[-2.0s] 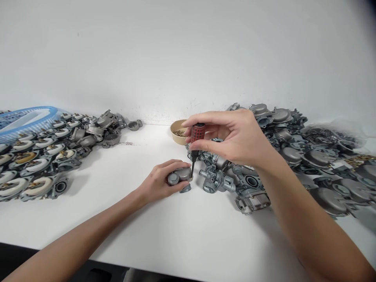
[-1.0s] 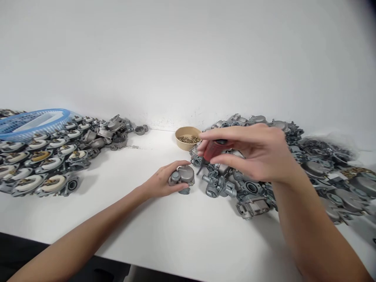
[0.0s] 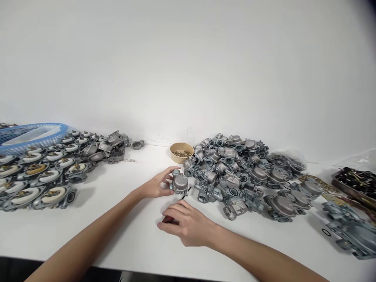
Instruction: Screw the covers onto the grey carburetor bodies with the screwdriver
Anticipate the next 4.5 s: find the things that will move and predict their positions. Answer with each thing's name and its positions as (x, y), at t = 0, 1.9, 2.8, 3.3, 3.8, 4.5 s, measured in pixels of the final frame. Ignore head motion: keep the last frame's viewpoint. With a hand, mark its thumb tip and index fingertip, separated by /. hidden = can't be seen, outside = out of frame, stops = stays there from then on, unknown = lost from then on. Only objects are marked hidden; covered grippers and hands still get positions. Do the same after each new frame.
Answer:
red and black screwdriver: (173, 214) (176, 206) stops
grey carburetor with cover: (180, 183) (353, 248) (323, 227) (321, 228) stops
left hand: (174, 193)/(180, 169) (176, 193)/(178, 190) (176, 193)/(178, 191) (175, 194)/(178, 191) (168, 182)/(172, 181) (117, 160)/(116, 155)
right hand: (174, 222)/(160, 225) (338, 239)/(357, 225) (308, 220)/(324, 216) unknown

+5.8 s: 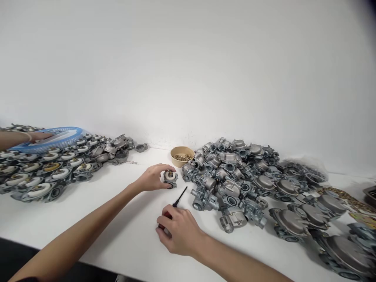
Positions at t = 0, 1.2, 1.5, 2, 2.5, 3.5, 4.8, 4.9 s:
left hand: (170, 185)/(174, 172) (168, 182)/(170, 177) (169, 182)/(170, 178) (166, 177)/(166, 174) unknown
right hand: (159, 230)/(161, 226) (160, 228)/(161, 225) (159, 228)/(161, 226) (159, 228)/(160, 226) (160, 228)/(161, 226) (169, 187)/(155, 184) (166, 181)/(172, 168) (166, 183)/(173, 169)

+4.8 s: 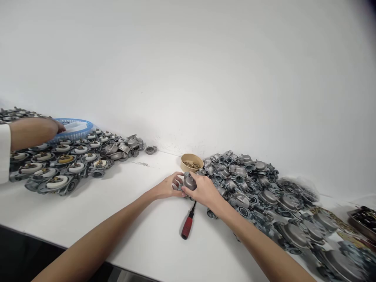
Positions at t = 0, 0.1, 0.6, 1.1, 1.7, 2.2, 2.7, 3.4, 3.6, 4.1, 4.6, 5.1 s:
grey carburetor body with white float: (183, 186) (182, 186) (187, 189) (187, 197) stops
grey metal carburetor cover: (189, 182) (189, 183) (189, 185) (188, 193) stops
small brass screw: hidden hidden hidden hidden hidden hidden (182, 169) (183, 178) (182, 180) (182, 190) stops
small brass screw: hidden hidden hidden hidden hidden hidden (183, 167) (198, 181) (202, 186) (198, 195) (196, 196) hidden
left hand: (185, 196)/(186, 176) (185, 196)/(186, 176) (187, 196)/(187, 176) (181, 201)/(189, 183) (182, 177)/(186, 180) (180, 174)/(182, 178) (181, 172)/(181, 166) (183, 177)/(183, 176) (182, 181)/(182, 179) (181, 189)/(182, 189) stops
right hand: (184, 187)/(188, 174) (184, 189)/(188, 176) (188, 162)/(190, 161) (184, 165)/(184, 162) (186, 163)/(188, 161) (189, 162)/(191, 161) (181, 168)/(184, 168) (199, 180)/(197, 182) (204, 186)/(201, 187) (200, 194)/(198, 196) (199, 196)/(197, 199) (198, 220)/(191, 228)

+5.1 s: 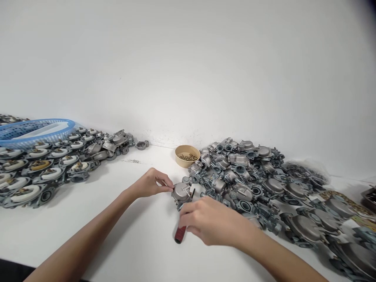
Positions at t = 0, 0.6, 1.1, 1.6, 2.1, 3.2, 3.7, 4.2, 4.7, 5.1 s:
red and black screwdriver: (183, 224) (187, 232) (218, 192) (214, 185) (208, 180) (204, 182) stops
grey carburetor body with white float: (182, 196) (181, 196) (182, 198) (185, 206) (185, 207) stops
grey metal carburetor cover: (182, 191) (182, 191) (183, 194) (187, 202) (186, 204) stops
left hand: (173, 190)/(173, 190) (186, 213)/(187, 179) (185, 211)/(189, 184) (191, 222)/(196, 191) (192, 220)/(200, 197) (188, 215)/(198, 199) (187, 212)/(199, 199) stops
right hand: (192, 223)/(183, 233) (192, 248)/(184, 251) (234, 197)/(210, 185) (222, 184)/(207, 173) (215, 182)/(201, 167) (210, 179)/(199, 166) (209, 183)/(201, 173) (207, 187)/(201, 175) (210, 183)/(199, 172) (210, 183)/(198, 170)

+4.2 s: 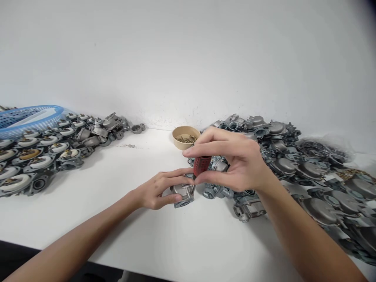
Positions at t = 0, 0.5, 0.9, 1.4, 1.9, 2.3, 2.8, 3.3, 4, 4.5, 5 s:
red and black screwdriver: (200, 168) (198, 168) (199, 168) (198, 166) (201, 167) (200, 166) (199, 167) (200, 167) (198, 167) (212, 153) (205, 160)
left hand: (182, 198)/(195, 184) (182, 198)/(195, 185) (181, 198)/(195, 185) (182, 198)/(194, 185) (182, 198)/(195, 185) (182, 198)/(195, 185) (182, 198)/(195, 184) (183, 199)/(194, 184) (183, 199)/(194, 184) (181, 209)/(190, 176) (177, 207)/(189, 179)
right hand: (198, 175)/(188, 159) (202, 169)/(186, 156) (203, 169)/(184, 153) (201, 168)/(185, 151) (195, 175)/(187, 160) (200, 170)/(189, 158) (198, 174)/(188, 159) (196, 181)/(186, 158) (194, 180)/(183, 159) (205, 165)/(209, 131) (198, 174)/(196, 140)

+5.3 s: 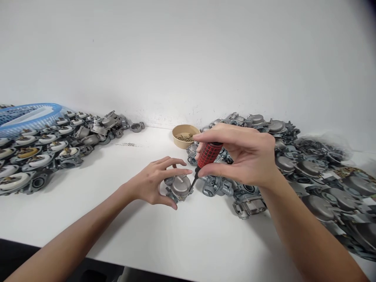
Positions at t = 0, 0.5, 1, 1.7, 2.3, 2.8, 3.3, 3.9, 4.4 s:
red and black screwdriver: (205, 159) (199, 163) (194, 164) (197, 166) (192, 168) (191, 168) (194, 169) stops
left hand: (178, 210)/(191, 173) (177, 211)/(190, 181) stops
right hand: (198, 173)/(194, 139) (193, 176)/(188, 148) (191, 174)/(182, 149) (207, 166)/(187, 155) (194, 174)/(179, 153) (195, 172)/(180, 154) (193, 178)/(182, 157) (190, 181)/(180, 160) (196, 174)/(182, 163)

